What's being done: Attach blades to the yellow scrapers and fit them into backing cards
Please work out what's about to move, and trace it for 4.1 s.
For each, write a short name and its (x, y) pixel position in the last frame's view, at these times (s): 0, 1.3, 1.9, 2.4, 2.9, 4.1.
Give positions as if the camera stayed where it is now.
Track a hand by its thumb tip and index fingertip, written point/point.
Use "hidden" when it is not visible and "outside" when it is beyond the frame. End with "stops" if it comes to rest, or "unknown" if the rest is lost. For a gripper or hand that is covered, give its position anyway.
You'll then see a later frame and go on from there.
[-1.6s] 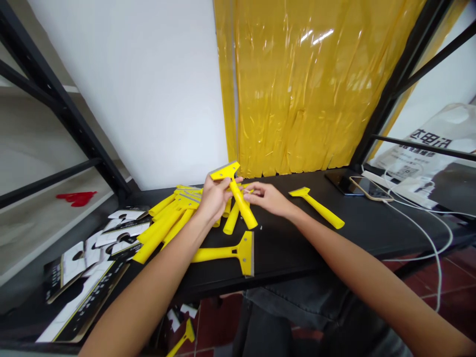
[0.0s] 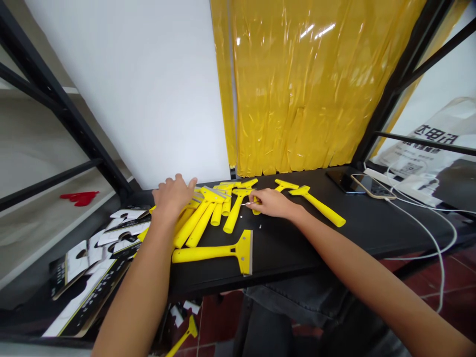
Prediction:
yellow scraper: (254, 198) (266, 194) stops
yellow scraper: (217, 253) (208, 254) (252, 188) (303, 178) (310, 178) (310, 178)
yellow scraper: (320, 205) (320, 205) (320, 205) (320, 205) (318, 204) (283, 167)
small screwdriver: (251, 202) (232, 260) hidden hidden hidden (332, 194)
left hand: (198, 179)/(183, 182) (212, 200)/(197, 192) stops
right hand: (248, 205)/(252, 204) (230, 267)/(233, 251) (286, 200)/(286, 201) (315, 187)/(319, 186) (310, 193)/(319, 198) (269, 177)/(274, 178)

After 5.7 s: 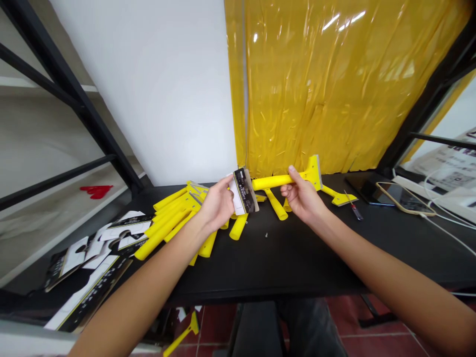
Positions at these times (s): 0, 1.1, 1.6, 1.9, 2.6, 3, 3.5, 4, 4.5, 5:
yellow scraper: (289, 179) (291, 181) (280, 195) (289, 182) (255, 177) (230, 182) (226, 190) (230, 188) (254, 177) (330, 213)
black and white backing card: (243, 191) hidden (242, 194) (257, 197) (235, 175) (248, 183) (256, 191) (267, 183) (283, 173) (327, 184)
right hand: (289, 166)/(289, 177) (279, 181)/(291, 179) (267, 196)/(278, 190) (279, 177)/(283, 183) (282, 174)/(280, 178) (270, 186)/(273, 190) (272, 184)/(269, 192) (273, 181)/(271, 186) (289, 171)/(287, 173) (319, 182)/(322, 184)

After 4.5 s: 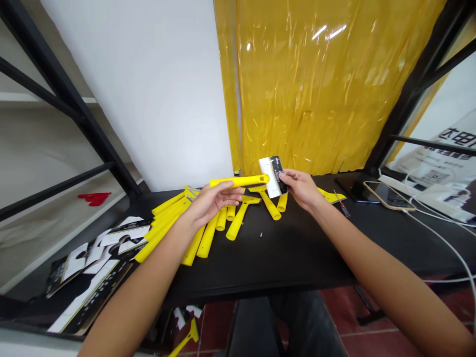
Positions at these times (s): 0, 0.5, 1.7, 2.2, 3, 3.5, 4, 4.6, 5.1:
yellow scraper: (283, 201) (283, 201) (284, 194) (297, 184) (322, 154) (307, 176) (308, 179) (325, 163) (315, 166)
yellow scraper: (245, 180) (316, 212) (328, 226) stops
black and white backing card: (273, 176) (315, 185) (305, 199) stops
black and white backing card: hidden (132, 228) (132, 228) (140, 227) (211, 182) (275, 185) (273, 174) (281, 193) (272, 187)
left hand: (232, 181)/(238, 183) (241, 194)/(240, 198) (150, 202)/(149, 196) (148, 224)/(154, 217) (213, 175)/(210, 174) (264, 175)/(262, 171) (263, 179)/(256, 179) (268, 190)/(270, 190) (266, 183)/(262, 181)
right hand: (279, 174)/(278, 175) (308, 183)/(312, 185) (282, 189)/(294, 196) (286, 182)/(298, 190) (293, 159)/(294, 168) (273, 182)/(275, 184) (277, 173)/(277, 174) (311, 149)/(302, 164) (288, 166)/(290, 168)

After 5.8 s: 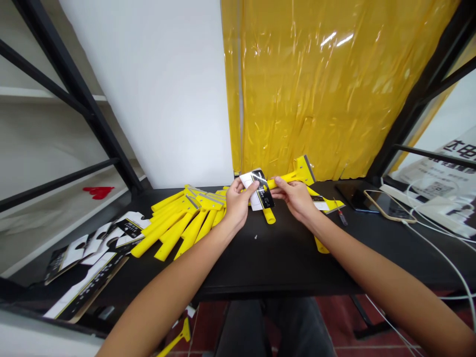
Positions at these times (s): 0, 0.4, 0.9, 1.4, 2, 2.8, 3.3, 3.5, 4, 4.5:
yellow scraper: (286, 178) (274, 176) (264, 177) (240, 183) (235, 185) (325, 197) (296, 218) (301, 220) (299, 224) (299, 224)
yellow scraper: (269, 214) (269, 214) (269, 214) (269, 214) (269, 214) (269, 214) (261, 200) (263, 198) (288, 182) (288, 181)
black and white backing card: (257, 189) (252, 188) (250, 179) (263, 186) (263, 186) (307, 169) (289, 193) (288, 200) (284, 203) (284, 203)
left hand: (259, 182)/(251, 178) (252, 177)/(248, 177) (242, 171)/(246, 173) (262, 185)/(258, 182) (258, 179)/(260, 184) (260, 186)/(261, 191) (271, 221)/(268, 216) (266, 208)/(265, 197) (277, 205)/(279, 187) (129, 224)/(115, 214)
right hand: (273, 179)/(273, 182) (283, 174)/(277, 173) (284, 172)/(285, 177) (268, 191)/(270, 189) (265, 194)/(264, 194) (308, 174)/(307, 167) (294, 187)/(286, 186) (292, 191)/(283, 192) (289, 170)/(281, 178) (291, 169)/(289, 171)

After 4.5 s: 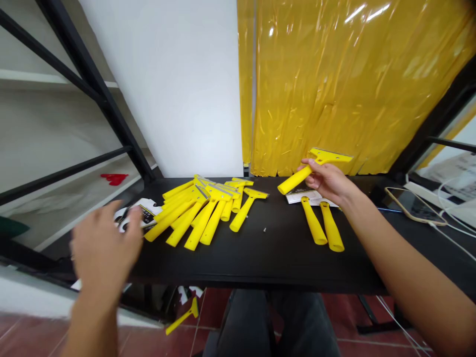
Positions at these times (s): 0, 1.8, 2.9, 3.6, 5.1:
yellow scraper: (306, 172) (299, 168) (297, 173) (287, 177) (289, 203)
black and white backing card: hidden (261, 181) (273, 187) (273, 193) (260, 175)
left hand: (140, 210)/(127, 199) (257, 172)/(253, 181) (274, 191)/(273, 179) (276, 199)/(274, 188) (258, 171)/(253, 172)
right hand: (306, 161)/(303, 162) (298, 165)/(297, 164) (288, 177)/(283, 170) (311, 155)/(303, 158) (271, 193)/(266, 199)

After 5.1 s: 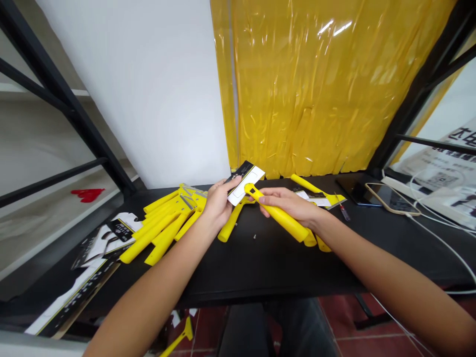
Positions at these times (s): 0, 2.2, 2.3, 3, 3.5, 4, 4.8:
yellow scraper: (274, 209) (289, 219) stops
yellow scraper: (231, 222) (231, 222) (231, 222) (234, 216) (225, 183) (241, 188) (263, 169)
black and white backing card: (244, 182) (275, 203) (275, 203) (275, 203) (275, 203) hidden hidden
black and white backing card: (73, 297) (179, 240) (223, 217) (274, 177) (269, 183) (259, 199) (255, 191)
left hand: (244, 177)/(238, 179) (170, 254)/(168, 237) (222, 222)/(221, 212) (243, 211)/(242, 202) (226, 168)/(226, 168) (246, 181)/(239, 178) (254, 192)/(247, 178)
right hand: (257, 200)/(253, 206) (264, 196)/(257, 200) (266, 198)/(252, 194) (279, 173)/(279, 172) (274, 182)/(273, 172) (265, 196)/(258, 194) (266, 193)/(262, 192)

